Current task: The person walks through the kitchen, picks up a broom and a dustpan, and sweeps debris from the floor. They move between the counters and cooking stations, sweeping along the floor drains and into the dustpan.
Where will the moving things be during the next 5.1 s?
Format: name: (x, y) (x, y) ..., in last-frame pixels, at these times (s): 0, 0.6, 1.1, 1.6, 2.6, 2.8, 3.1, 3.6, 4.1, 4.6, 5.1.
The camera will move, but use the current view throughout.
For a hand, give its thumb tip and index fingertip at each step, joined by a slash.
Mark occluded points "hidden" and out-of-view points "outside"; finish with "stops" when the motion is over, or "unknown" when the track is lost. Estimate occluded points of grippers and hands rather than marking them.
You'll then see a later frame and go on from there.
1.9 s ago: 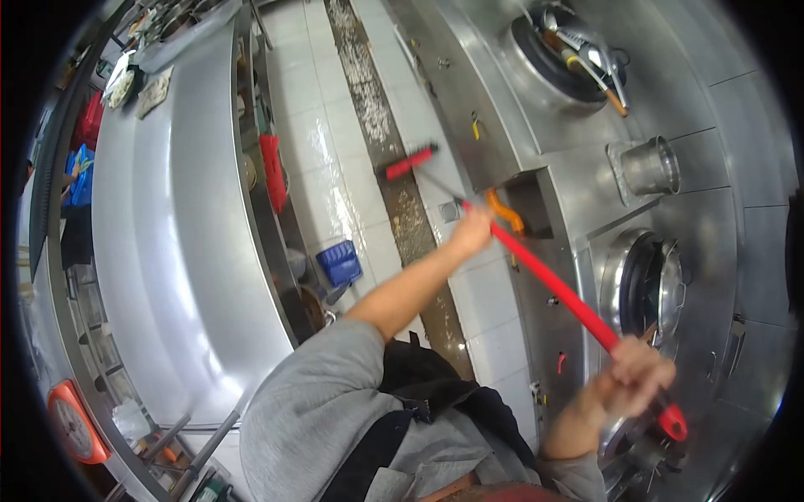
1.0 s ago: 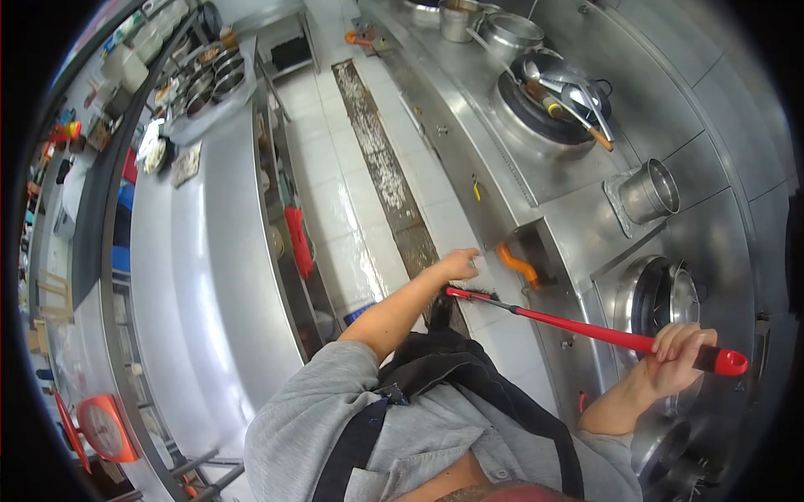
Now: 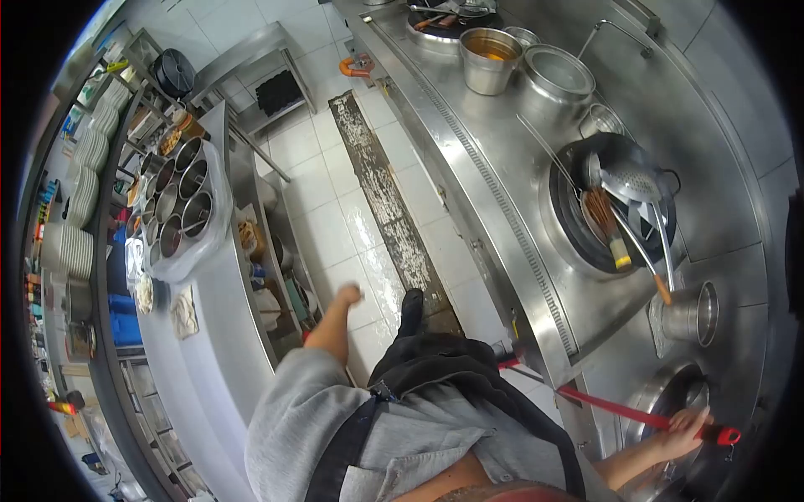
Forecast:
red long-handled broom: (601, 403) (615, 409) (605, 373) (575, 397) outside outside (501, 483) outside outside outside outside
metal swivel faucet spout: (621, 33) (621, 33) (627, 32) (624, 32) (636, 39) (636, 39) (636, 39) (636, 39) hidden hidden hidden
left hand: (365, 295)/(358, 291) (445, 43)/(441, 40) (602, 25)/(602, 28) (608, 14)/(607, 15) (577, 326)/(582, 334) (510, 401)/(521, 416) (483, 461)/(489, 460) outside/(500, 501) outside outside outside
right hand: (707, 411)/(693, 425) (676, 442)/(670, 447) (658, 442)/(648, 444) (601, 450)/(591, 445) outside outside outside outside outside outside outside

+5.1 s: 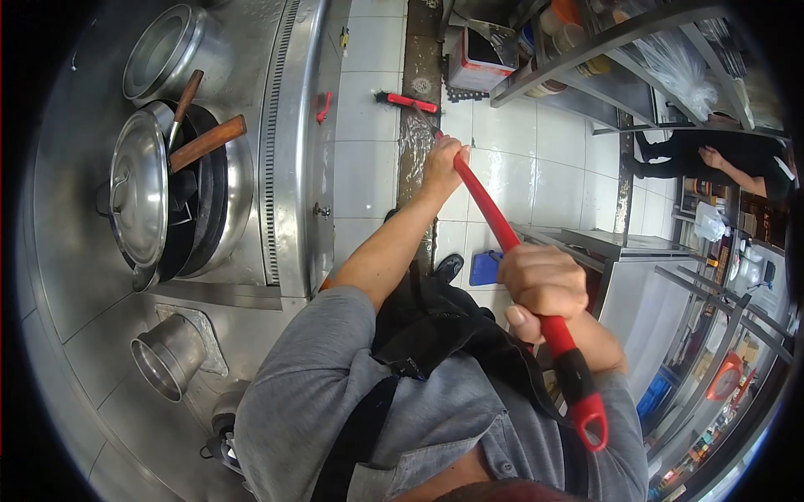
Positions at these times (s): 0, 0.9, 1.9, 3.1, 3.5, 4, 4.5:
red long-handled broom: (484, 201) (608, 269) (616, 251) (505, 23) (527, 43) (537, 35) (534, 64)
blue dustpan with gray handle: (486, 269) (486, 269) (496, 256) (427, 119) (428, 115) (421, 126) (421, 132)
left hand: (469, 150)/(461, 156) (576, 250)/(578, 233) (521, 271)/(524, 264) (423, 97)/(417, 91) (424, 78)/(414, 75) (418, 96)/(411, 93) (418, 97)/(409, 92)
right hand: (510, 308)/(533, 310) (727, 407)/(715, 408) (690, 316)/(679, 319) (602, 35)/(600, 49) (654, 34)/(651, 56) (679, 42)/(676, 64) (683, 36)/(679, 57)

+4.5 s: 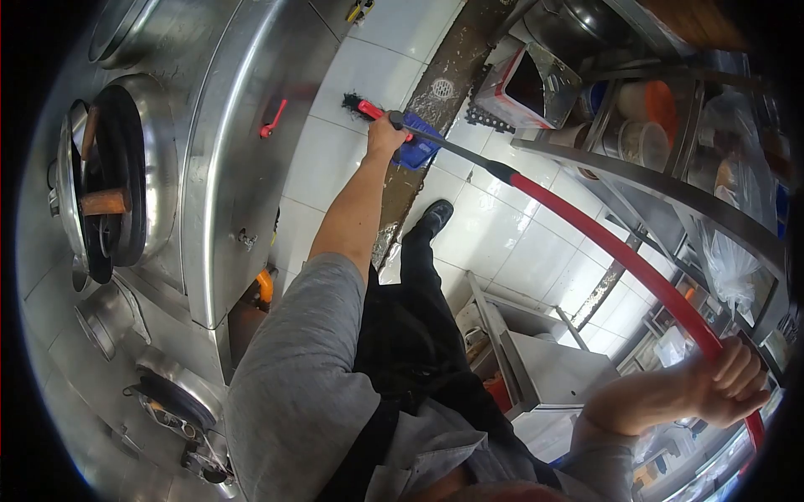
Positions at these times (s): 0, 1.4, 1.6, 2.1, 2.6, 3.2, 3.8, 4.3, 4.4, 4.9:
red long-handled broom: (565, 211) (571, 172) (579, 171) (551, 247) (562, 137) (566, 214) (505, 206) (556, 222) (558, 211) (527, 238)
blue dustpan with gray handle: (417, 143) (396, 164) (398, 164) (405, 154) (400, 151) (398, 151) (386, 176) (388, 177) (388, 177) (374, 206)
left hand: (405, 130)/(398, 119) (359, 196)/(359, 186) (367, 187)/(367, 177) (381, 167)/(385, 156) (375, 180)/(371, 170) (374, 179)/(371, 170) (369, 203)/(365, 195) (365, 203)/(362, 194) (362, 210)/(359, 201) (348, 233)/(348, 224)
right hand: (763, 392)/(733, 402) (753, 419)/(713, 406) (754, 419)/(714, 411) unknown

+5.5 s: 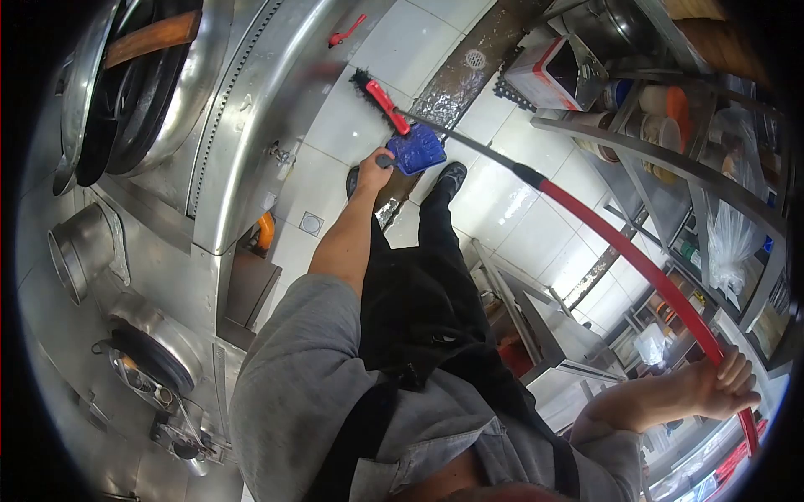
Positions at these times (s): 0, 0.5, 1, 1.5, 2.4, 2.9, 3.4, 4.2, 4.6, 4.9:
red long-handled broom: (590, 218) (616, 202) (543, 232) (493, 282) (607, 362) (601, 396) (629, 404) (661, 405) (661, 404) (669, 407)
blue dustpan with gray handle: (416, 149) (406, 135) (390, 171) (406, 173) (422, 115) (481, 116) (579, 231) (673, 298) (679, 314) (679, 325)
left hand: (390, 166)/(391, 156) (369, 184)/(367, 174) (363, 202)/(359, 194) (390, 184)/(386, 176) (367, 153)/(363, 143) (370, 137)/(367, 122) (502, 204)/(512, 188) (670, 262)/(677, 259) (686, 283)/(692, 282) (690, 298)/(695, 296)

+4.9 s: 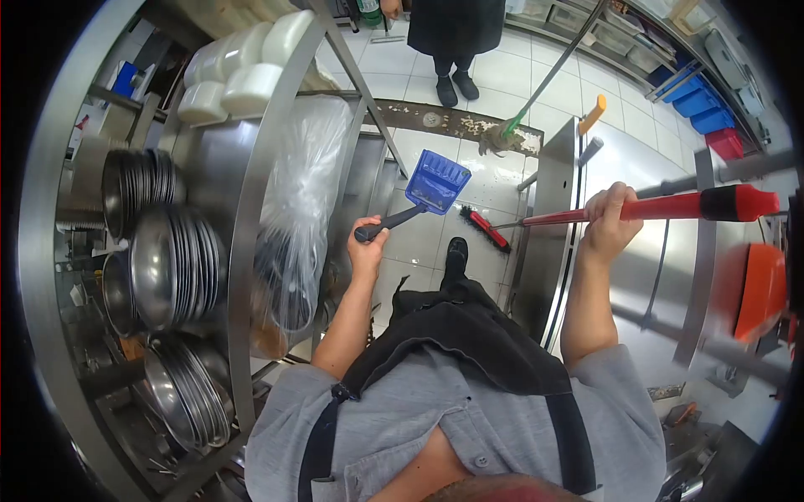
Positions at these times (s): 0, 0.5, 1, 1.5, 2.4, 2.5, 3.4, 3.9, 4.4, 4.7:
red long-handled broom: (578, 216) (516, 34) outside outside outside outside (185, 1) (146, 43) (114, 90) (107, 111)
blue dustpan with gray handle: (437, 182) (425, 87) (411, 25) (358, 3) (272, 12) (264, 11) (176, 63) (143, 86) (115, 117) (108, 145)
left hand: (387, 231)/(379, 222) (396, 135)/(387, 128) (395, 67)/(385, 63) (365, 30)/(355, 31) (262, 34)/(255, 36) (251, 32)/(245, 34) (178, 71)/(174, 74) (145, 93)/(142, 96) (119, 119)/(117, 122) (111, 146)/(109, 149)
right hand: (620, 180)/(609, 204) (546, 1)/(546, 20) outside outside outside outside outside (144, 38)/(147, 36) (109, 89)/(112, 86) (104, 109)/(106, 107)

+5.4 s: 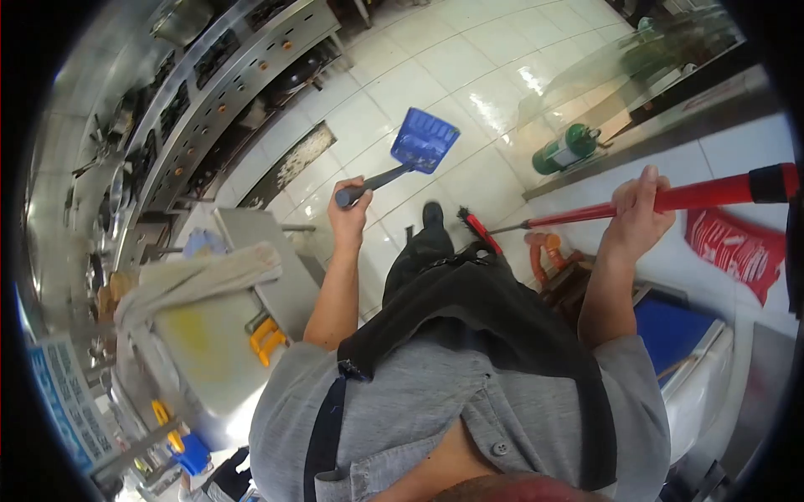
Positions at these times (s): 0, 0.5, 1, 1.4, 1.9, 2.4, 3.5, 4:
red long-handled broom: (597, 212) (596, 10) outside outside outside outside outside outside
blue dustpan with gray handle: (423, 141) (463, 22) outside outside outside outside outside outside
left hand: (370, 193)/(360, 184) (413, 43)/(408, 37) outside outside outside outside outside outside
right hand: (649, 167)/(642, 191) (622, 7)/(622, 17) outside outside outside outside outside outside

